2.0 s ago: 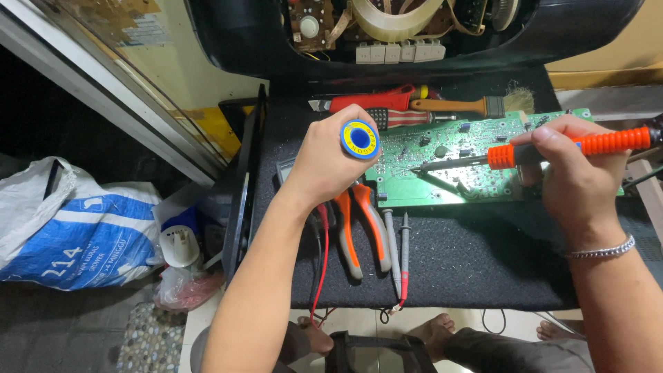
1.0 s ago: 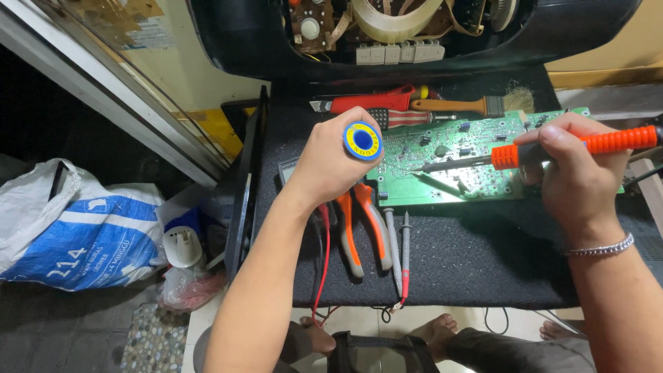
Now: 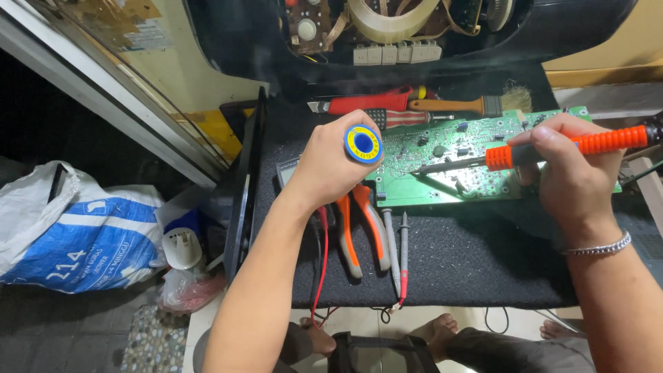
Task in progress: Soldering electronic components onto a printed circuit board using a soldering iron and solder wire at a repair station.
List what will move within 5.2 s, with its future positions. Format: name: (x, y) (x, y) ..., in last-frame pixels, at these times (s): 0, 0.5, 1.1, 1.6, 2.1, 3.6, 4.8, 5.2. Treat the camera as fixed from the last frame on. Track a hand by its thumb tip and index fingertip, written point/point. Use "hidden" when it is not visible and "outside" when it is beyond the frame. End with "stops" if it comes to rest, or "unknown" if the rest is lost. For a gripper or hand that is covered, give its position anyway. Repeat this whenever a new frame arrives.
orange-handled soldering iron: (514, 155) (514, 157) (513, 157) (514, 157) (527, 151) (520, 154) stops
right hand: (535, 129)/(514, 145) (534, 130)/(514, 146) (533, 131)/(512, 148) (534, 130)/(513, 146) (558, 124)/(536, 147) (548, 127)/(522, 144) stops

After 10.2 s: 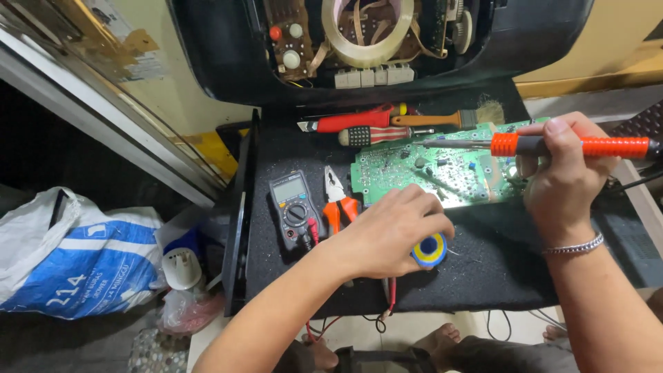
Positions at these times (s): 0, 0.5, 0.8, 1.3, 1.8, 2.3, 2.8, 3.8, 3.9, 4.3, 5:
orange-handled soldering iron: (518, 145) (531, 136) (531, 135) (532, 136) (529, 137) (540, 138) (540, 147) (470, 176) (469, 177) (464, 176) (463, 175)
blue solder wire spool with yellow label: (428, 249) (420, 235) stops
small black electronic component: (367, 206) (367, 206) (367, 206) (372, 195) (379, 156) (385, 154) (412, 168) (446, 189) (446, 189) (443, 187) (441, 191)
left hand: (425, 260)/(445, 237) (340, 147)/(339, 144) (374, 211)/(375, 193) (371, 202)/(372, 195) (379, 164)/(378, 156) (382, 163)/(382, 150) (407, 175)/(406, 162) (438, 198)/(436, 185) (438, 197)/(435, 185) (436, 193)/(433, 181) (439, 195)/(431, 190)
right hand: (552, 124)/(524, 137) (570, 117)/(546, 134) (570, 115)/(548, 133) (571, 115)/(548, 133) (568, 115)/(539, 134) (584, 120)/(548, 133) (545, 199)/(524, 154) (451, 189)/(449, 184) (452, 188)/(449, 185) (456, 186)/(447, 184) (450, 190)/(450, 180)

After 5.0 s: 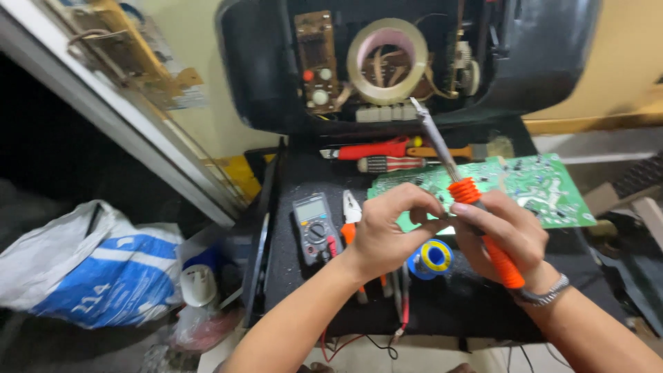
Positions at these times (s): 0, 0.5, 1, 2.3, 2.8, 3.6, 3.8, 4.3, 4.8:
orange-handled soldering iron: (470, 203) (473, 196) (480, 189) (490, 179) (502, 179) (494, 188) (492, 189) (490, 194) (488, 196)
small black electronic component: (449, 216) (449, 215) (454, 208) (418, 192) (407, 205) stops
left hand: (448, 220)/(440, 215) (439, 221)/(424, 228) (439, 220)/(429, 218) (416, 194)/(416, 187) (403, 210)/(401, 206) stops
right hand: (458, 216)/(458, 207) (461, 210)/(458, 201) (466, 208)/(470, 192) (478, 193)/(473, 181) (518, 187)/(512, 168) (515, 171)/(503, 180) (512, 172)/(499, 181) (506, 173)/(492, 185) (506, 175)/(493, 188)

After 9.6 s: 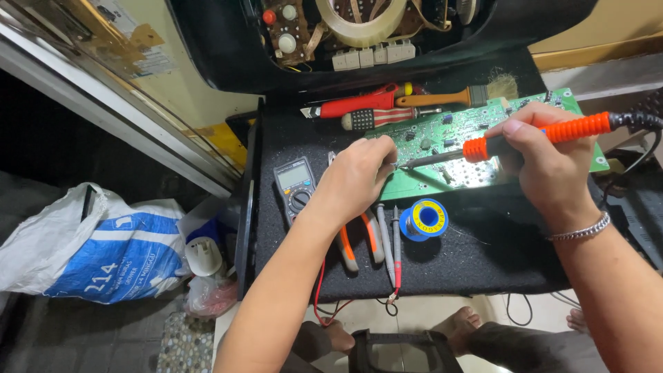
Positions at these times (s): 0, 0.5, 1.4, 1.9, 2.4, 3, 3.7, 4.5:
right hand: (509, 123)/(494, 139) (508, 125)/(495, 141) (508, 126)/(492, 143) (509, 126)/(493, 143) (507, 126)/(491, 141) (520, 121)/(502, 139) (508, 131)/(491, 143) (505, 138)/(489, 146)

